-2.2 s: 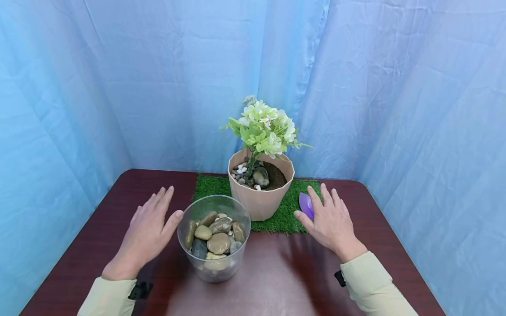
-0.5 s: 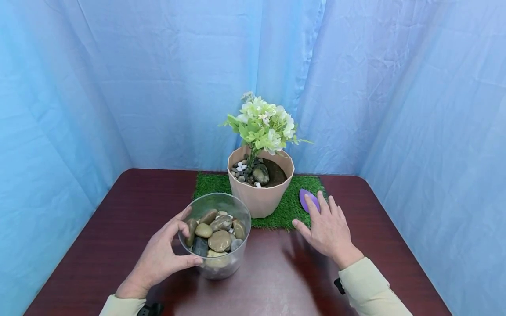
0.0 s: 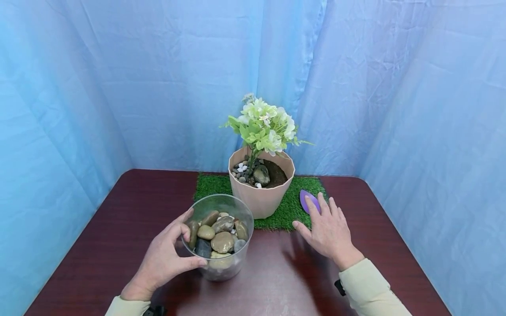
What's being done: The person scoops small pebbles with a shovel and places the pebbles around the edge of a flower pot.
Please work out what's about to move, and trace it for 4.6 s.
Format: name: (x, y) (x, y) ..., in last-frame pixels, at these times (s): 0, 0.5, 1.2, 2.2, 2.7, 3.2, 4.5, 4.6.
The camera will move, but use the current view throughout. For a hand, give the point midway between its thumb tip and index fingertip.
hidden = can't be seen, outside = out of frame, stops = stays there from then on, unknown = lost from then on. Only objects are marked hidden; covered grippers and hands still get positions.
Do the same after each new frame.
clear plastic tub of pebbles: (218, 238) (223, 239) (235, 240) (248, 238) (252, 238) stops
left hand: (198, 251) (203, 252) (216, 253) (230, 249) (235, 247) (234, 234) (239, 234) (238, 233)
right hand: (302, 209) (301, 210) (303, 211) (306, 212) (311, 215) (316, 218) (329, 231) (329, 232)

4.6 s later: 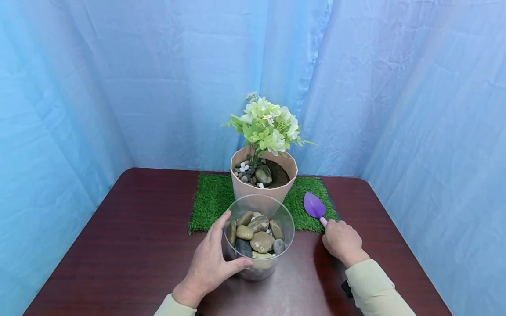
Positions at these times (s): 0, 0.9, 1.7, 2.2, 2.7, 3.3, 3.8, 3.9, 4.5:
purple shovel with pink handle: (315, 206) (329, 188) (288, 199) (273, 211) (262, 226) (256, 233) (254, 238) stops
right hand: (332, 233) (343, 209) (317, 220) (302, 227) (290, 233) (289, 237) (289, 241) (288, 241) (282, 243)

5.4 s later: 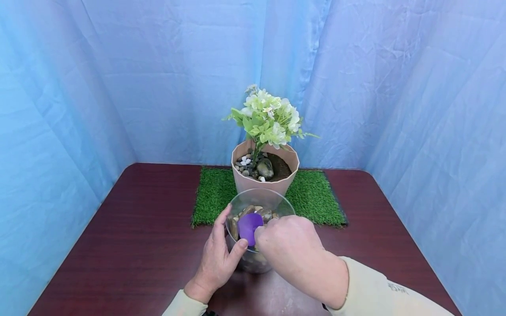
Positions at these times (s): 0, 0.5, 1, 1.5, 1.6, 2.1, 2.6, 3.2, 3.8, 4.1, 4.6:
purple shovel with pink handle: (251, 228) (250, 231) (253, 234) (254, 233) (255, 232) (256, 231) (261, 228) (271, 213) (282, 193) (285, 184) (285, 177)
large flat brown pebble: (234, 227) (237, 226) (238, 226) (237, 224) (237, 223) (238, 221) (242, 218) (253, 202) (267, 179) (271, 172) (274, 165)
right hand: (271, 236) (271, 240) (269, 238) (274, 240) (273, 238) (277, 238) (282, 237) (294, 224) (303, 203) (303, 194) (300, 187)

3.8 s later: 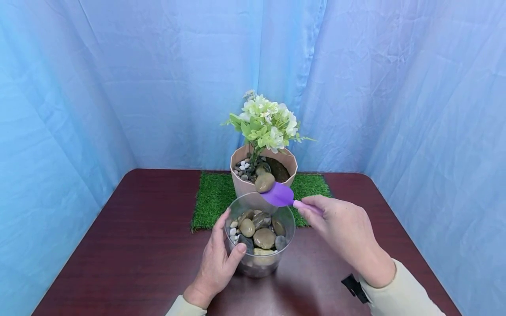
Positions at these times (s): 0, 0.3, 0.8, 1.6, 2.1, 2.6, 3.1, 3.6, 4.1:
purple shovel with pink handle: (280, 196) (283, 187) (283, 180) (282, 173) (283, 171) (282, 170) (281, 162) stops
large flat brown pebble: (265, 183) (269, 175) (271, 168) (272, 162) (275, 160) (275, 160) (277, 168) stops
right hand: (300, 206) (301, 197) (298, 190) (294, 181) (294, 178) (295, 178) (294, 173) stops

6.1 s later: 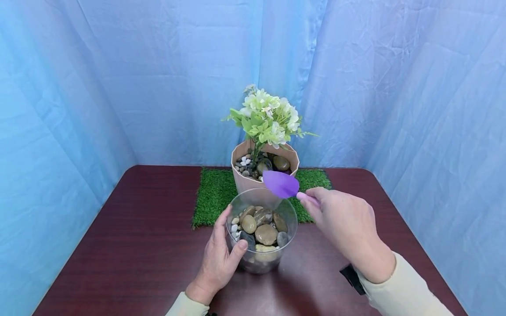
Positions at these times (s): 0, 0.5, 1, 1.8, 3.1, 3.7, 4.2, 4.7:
purple shovel with pink handle: (282, 184) (278, 193) (274, 202) (273, 214) (268, 221) (265, 225) (261, 222) (254, 223)
small oval tan pebble: (249, 224) (249, 224) (249, 224) (249, 224) (249, 224) (240, 223) (239, 224) (235, 230)
right hand: (306, 201) (304, 208) (303, 213) (298, 219) (290, 223) (287, 225) (282, 222) (277, 223)

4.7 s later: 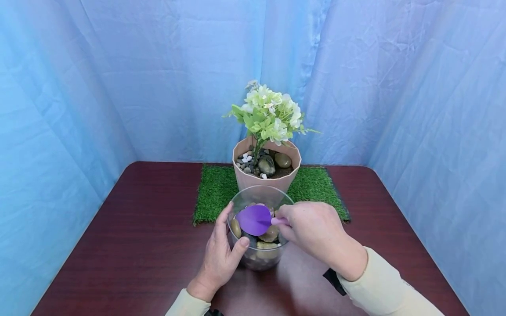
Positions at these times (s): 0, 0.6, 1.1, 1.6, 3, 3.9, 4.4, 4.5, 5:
small oval tan pebble: (236, 227) (236, 228) (236, 228) (236, 228) (238, 225) (239, 218) (240, 213) (240, 212) (241, 208)
right hand: (279, 221) (279, 224) (273, 229) (274, 231) (275, 229) (279, 229) (279, 227) stops

